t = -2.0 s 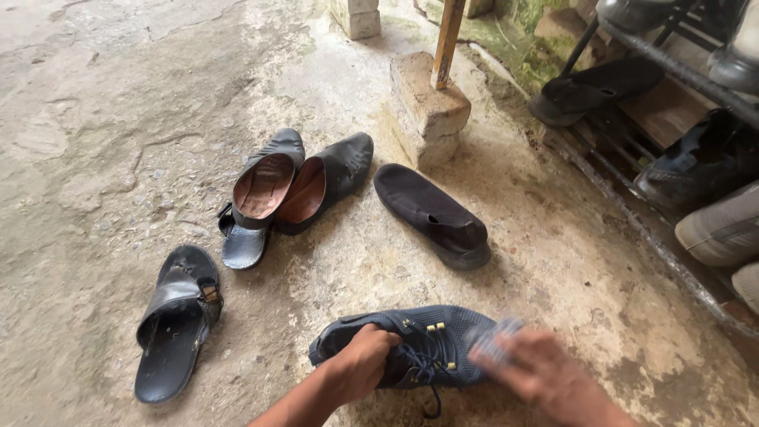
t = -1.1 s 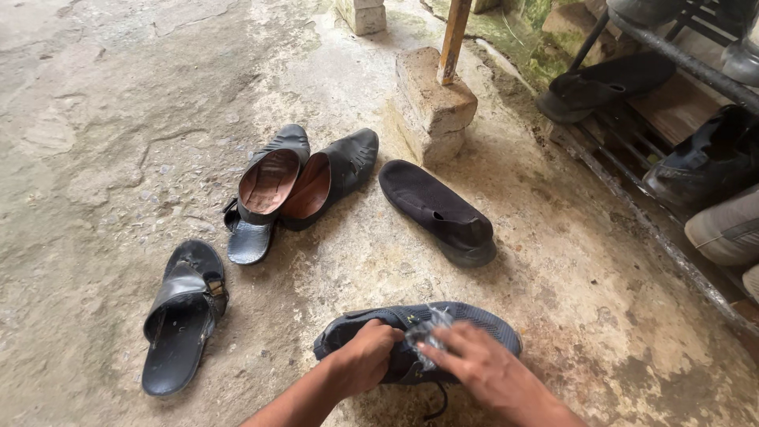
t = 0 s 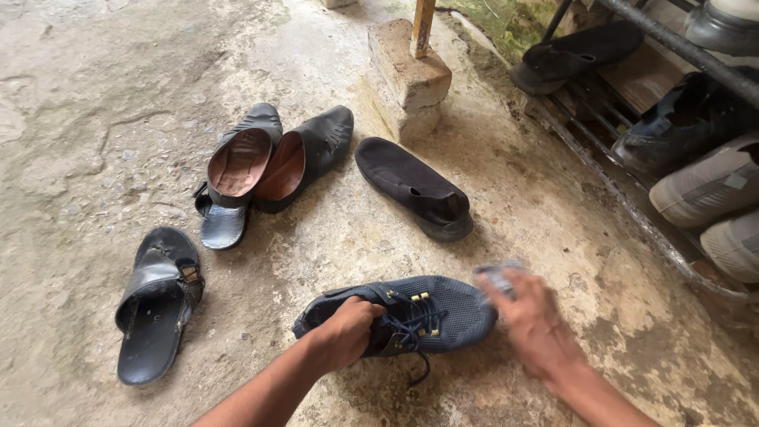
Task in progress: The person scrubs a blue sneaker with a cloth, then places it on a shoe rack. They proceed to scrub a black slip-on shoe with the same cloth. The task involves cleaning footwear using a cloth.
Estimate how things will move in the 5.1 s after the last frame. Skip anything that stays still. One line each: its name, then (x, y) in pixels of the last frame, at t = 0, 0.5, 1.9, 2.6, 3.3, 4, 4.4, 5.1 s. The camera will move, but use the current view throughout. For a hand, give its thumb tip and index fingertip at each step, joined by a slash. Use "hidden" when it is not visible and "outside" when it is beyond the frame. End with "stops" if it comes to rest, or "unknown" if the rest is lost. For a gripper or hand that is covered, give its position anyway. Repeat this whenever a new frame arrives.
small gray-blue cloth: (498, 279) (443, 285) (496, 286) (488, 291) (472, 303) (460, 305) (476, 299) (491, 290)
right hand: (506, 317)/(474, 290) (460, 309)/(440, 289) (516, 323)/(471, 284) (505, 318)/(459, 289) (498, 327)/(448, 306) (489, 319)/(446, 304) (495, 318)/(450, 301) (512, 317)/(469, 297)

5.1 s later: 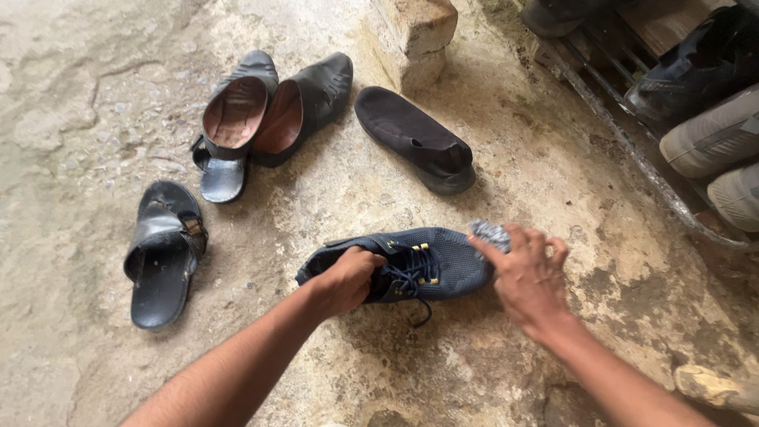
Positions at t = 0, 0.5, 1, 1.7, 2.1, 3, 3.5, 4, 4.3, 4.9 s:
small gray-blue cloth: (490, 237) (491, 236) (460, 258) (466, 249) (412, 254) (479, 231) (502, 223) (479, 232) (487, 232) (495, 211)
left hand: (383, 255)/(394, 264) (385, 257)/(396, 260) (381, 262)/(386, 262) (386, 260)/(392, 265) (386, 262)/(398, 268) (381, 263)/(391, 265) (381, 260)/(388, 265) (386, 256)/(396, 261) (390, 254)/(396, 260) (319, 305)/(333, 270)
right hand: (510, 264)/(468, 244) (515, 257)/(469, 243) (489, 259)/(442, 254) (482, 264)/(458, 252) (439, 270)/(401, 264) (485, 253)/(471, 239) (504, 254)/(495, 234) (507, 262)/(476, 243) (540, 267)/(489, 237) (531, 253)/(502, 208)

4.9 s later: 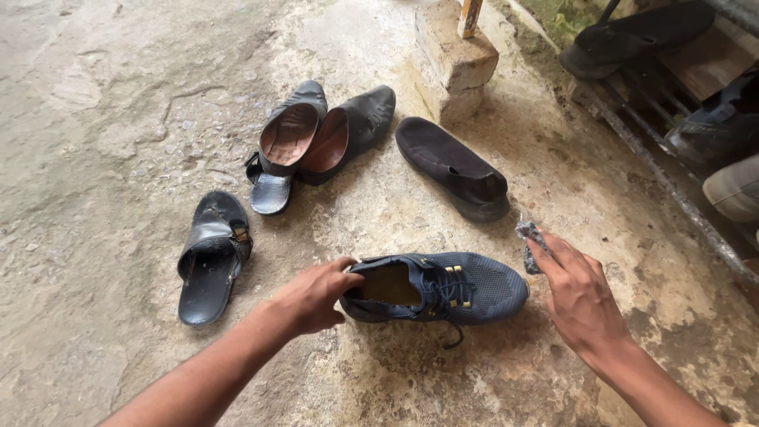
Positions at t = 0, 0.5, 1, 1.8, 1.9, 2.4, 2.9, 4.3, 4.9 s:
blue lace-up sneaker: (432, 288) (437, 279) (457, 256) (436, 246) (437, 246) (432, 236) (556, 155) (665, 71) (689, 54)
small gray-blue cloth: (530, 243) (536, 243) (435, 309) (483, 248) (473, 244) (521, 210) (635, 159) (745, 105) (741, 119)
left hand: (352, 321)/(367, 289) (377, 317)/(376, 302) (415, 317)/(411, 312) (404, 289)/(402, 294) (402, 284)/(403, 288) (395, 277)/(394, 265) (504, 174)/(500, 152) (626, 96)/(640, 58) (676, 80)/(687, 51)
right hand: (566, 288)/(537, 240) (573, 286)/(536, 235) (459, 338)/(440, 322) (520, 285)/(492, 263) (512, 279)/(487, 267) (569, 253)/(539, 238) (654, 215)/(638, 183) (714, 146)/outside (735, 116)/outside

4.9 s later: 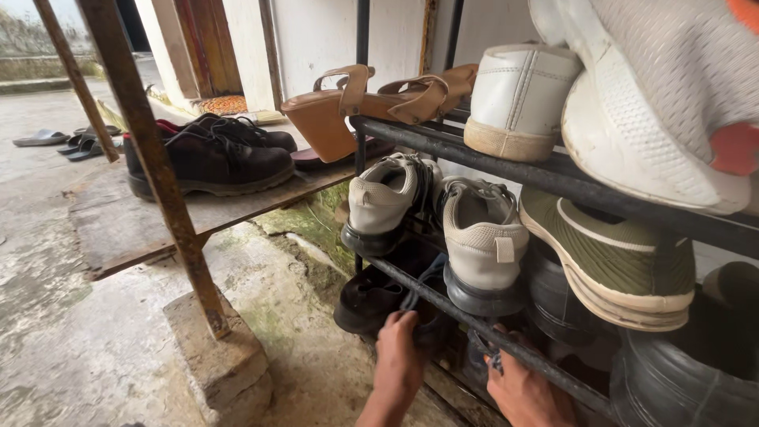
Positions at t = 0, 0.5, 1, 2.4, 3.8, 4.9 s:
small gray-blue cloth: (493, 361) (481, 354) (485, 345) (503, 360) (363, 407) outside
black fabric slip-on shoe: (377, 294) (377, 294) (386, 282) (340, 381) outside outside
left hand: (425, 346)/(420, 317) (436, 340)/(433, 309) (374, 333)/(389, 288) (347, 393)/(328, 376) (236, 426)/(250, 402) outside
right hand: (488, 359)/(497, 327) (494, 368)/(483, 329) (506, 382)/(480, 324) (508, 368)/(500, 316) (374, 423)/(357, 387) outside

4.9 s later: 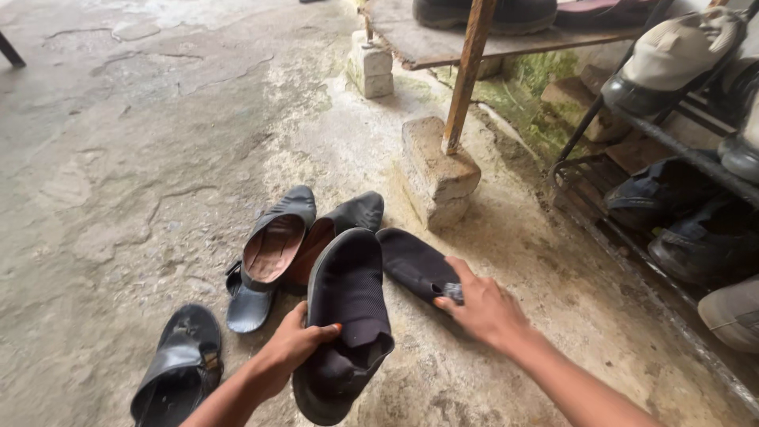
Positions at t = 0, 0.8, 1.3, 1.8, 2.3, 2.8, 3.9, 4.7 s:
small gray-blue cloth: (452, 292) (461, 322) (478, 365) (499, 419) (506, 425) (498, 419) outside outside
black fabric slip-on shoe: (421, 267) (429, 288) outside outside outside outside outside outside
black fabric slip-on shoe: (346, 323) (322, 357) (370, 363) stops
left hand: (336, 327)/(327, 314) (319, 366)/(289, 327) (343, 370)/(350, 318) outside/(428, 392) outside/(417, 419) outside (436, 409)/outside (426, 393)/(449, 420)
right hand: (437, 309)/(452, 269) (473, 326)/(464, 316) outside outside/(483, 387) outside outside outside/(445, 419) outside/(512, 414)

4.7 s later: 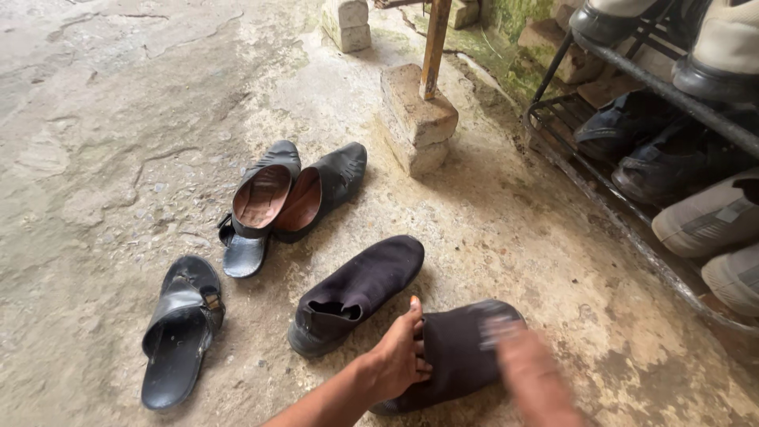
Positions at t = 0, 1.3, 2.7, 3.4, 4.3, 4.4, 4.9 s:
small gray-blue cloth: (499, 329) (438, 290) (517, 298) (485, 283) (432, 331) (426, 336) (444, 315)
black fabric slip-on shoe: (451, 355) (458, 337) (465, 321) (463, 318) (460, 315) (459, 305) (454, 304)
left hand: (414, 303)/(436, 327) (455, 334)/(455, 344) (434, 352)/(423, 294) (429, 300)/(420, 298) (431, 294)/(423, 285) (431, 292)/(422, 284) (427, 290)/(416, 283)
right hand: (517, 351)/(490, 314) (478, 324)/(452, 307) (556, 352)/(521, 308) (546, 304)/(498, 285) (440, 341)/(426, 328) (459, 350)/(437, 332) (464, 333)/(455, 314)

